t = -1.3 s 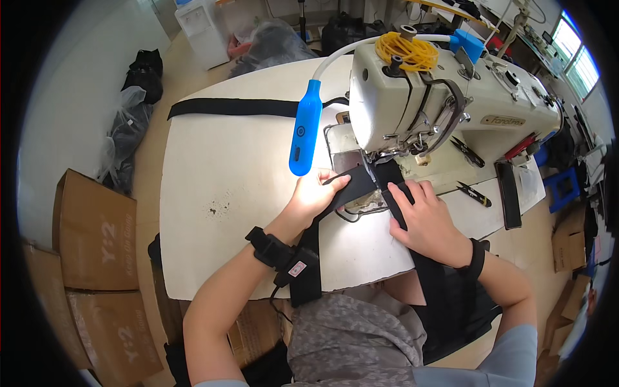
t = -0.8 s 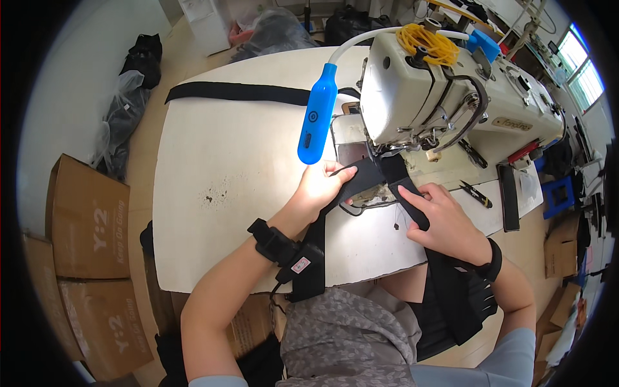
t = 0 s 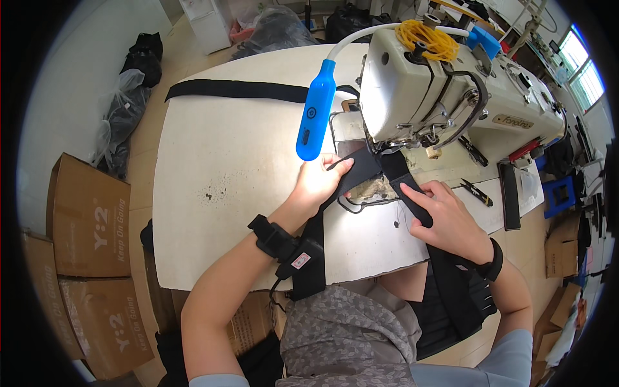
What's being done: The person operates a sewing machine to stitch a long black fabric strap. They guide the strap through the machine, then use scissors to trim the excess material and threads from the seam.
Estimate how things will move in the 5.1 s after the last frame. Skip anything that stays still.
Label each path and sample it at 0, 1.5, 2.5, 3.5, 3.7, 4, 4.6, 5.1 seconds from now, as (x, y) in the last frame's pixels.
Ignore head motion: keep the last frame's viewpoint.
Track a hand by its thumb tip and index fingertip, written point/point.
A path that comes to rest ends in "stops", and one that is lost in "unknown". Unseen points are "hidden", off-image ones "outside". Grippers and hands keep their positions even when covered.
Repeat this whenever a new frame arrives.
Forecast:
left hand: (352, 160)/(351, 172) (360, 170)/(358, 177) (370, 165)/(358, 170) (365, 166)/(354, 166) (367, 166)/(360, 171) (367, 166)/(363, 171) (361, 155)/(357, 157) (359, 152)/(355, 157)

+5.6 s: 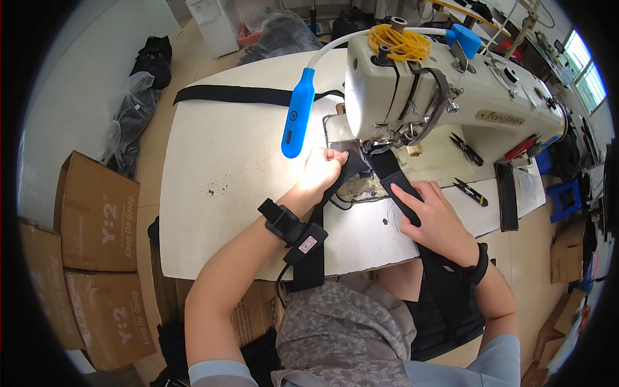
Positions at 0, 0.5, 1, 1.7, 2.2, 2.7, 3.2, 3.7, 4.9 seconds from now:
left hand: (347, 154)/(346, 164) (348, 151)/(349, 161) (358, 157)/(352, 160) (362, 164)/(354, 170) (362, 163)/(357, 167) (364, 167)/(354, 156) (362, 201)/(360, 181) (344, 192)/(365, 171) (347, 183)/(355, 157)

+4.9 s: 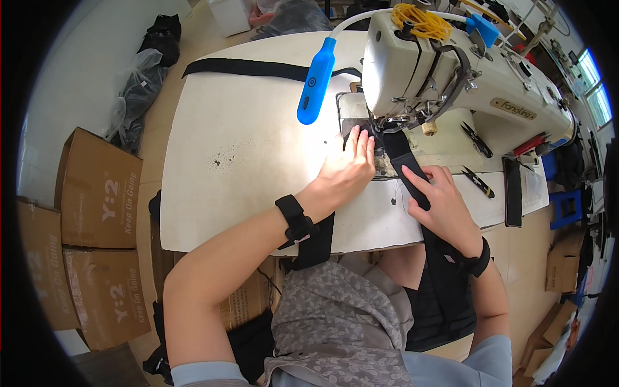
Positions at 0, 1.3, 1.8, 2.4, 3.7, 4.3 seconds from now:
left hand: (356, 162)/(366, 136) (353, 160)/(361, 135) (362, 171)/(372, 146) (357, 170)/(377, 150) (363, 164)/(373, 147) (368, 165)/(373, 154)

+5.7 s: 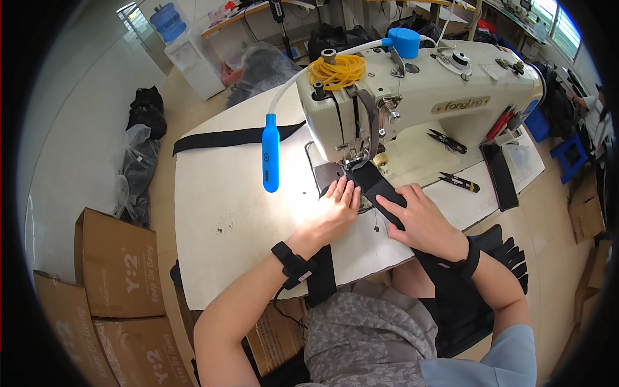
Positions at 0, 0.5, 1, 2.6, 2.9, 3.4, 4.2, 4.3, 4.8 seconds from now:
left hand: (346, 208)/(354, 186) (344, 209)/(356, 186) (355, 212)/(361, 190) (350, 206)/(355, 185) (337, 206)/(346, 187) (333, 203)/(344, 184) (337, 202)/(349, 184) (338, 204)/(349, 184) (333, 208)/(347, 190)

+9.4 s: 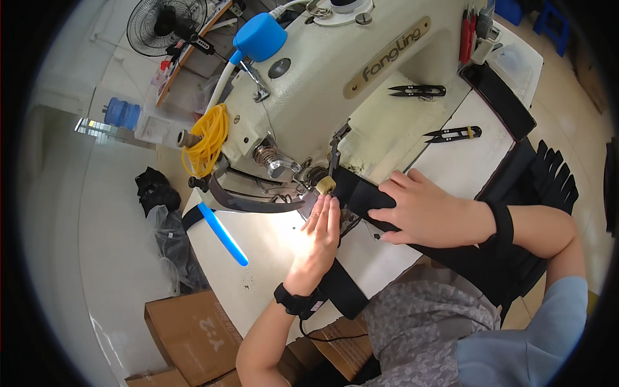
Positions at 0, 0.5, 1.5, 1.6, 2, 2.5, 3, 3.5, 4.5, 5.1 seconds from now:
left hand: (324, 222)/(333, 197) (324, 225)/(335, 201) (327, 231)/(337, 200) (326, 232)/(337, 200) (323, 232)/(337, 200) (324, 231)/(337, 199) (328, 232)/(337, 199) (324, 235)/(339, 200) (320, 231)/(328, 203) (326, 234)/(329, 197)
right hand: (387, 224)/(378, 207) (347, 167)/(344, 169) (351, 170)/(358, 173) (348, 169)/(355, 171) (350, 170)/(353, 166) (350, 170)/(349, 171) (344, 170)/(356, 175) (341, 173)/(353, 178) (347, 173)/(355, 173) (360, 153)/(366, 151)

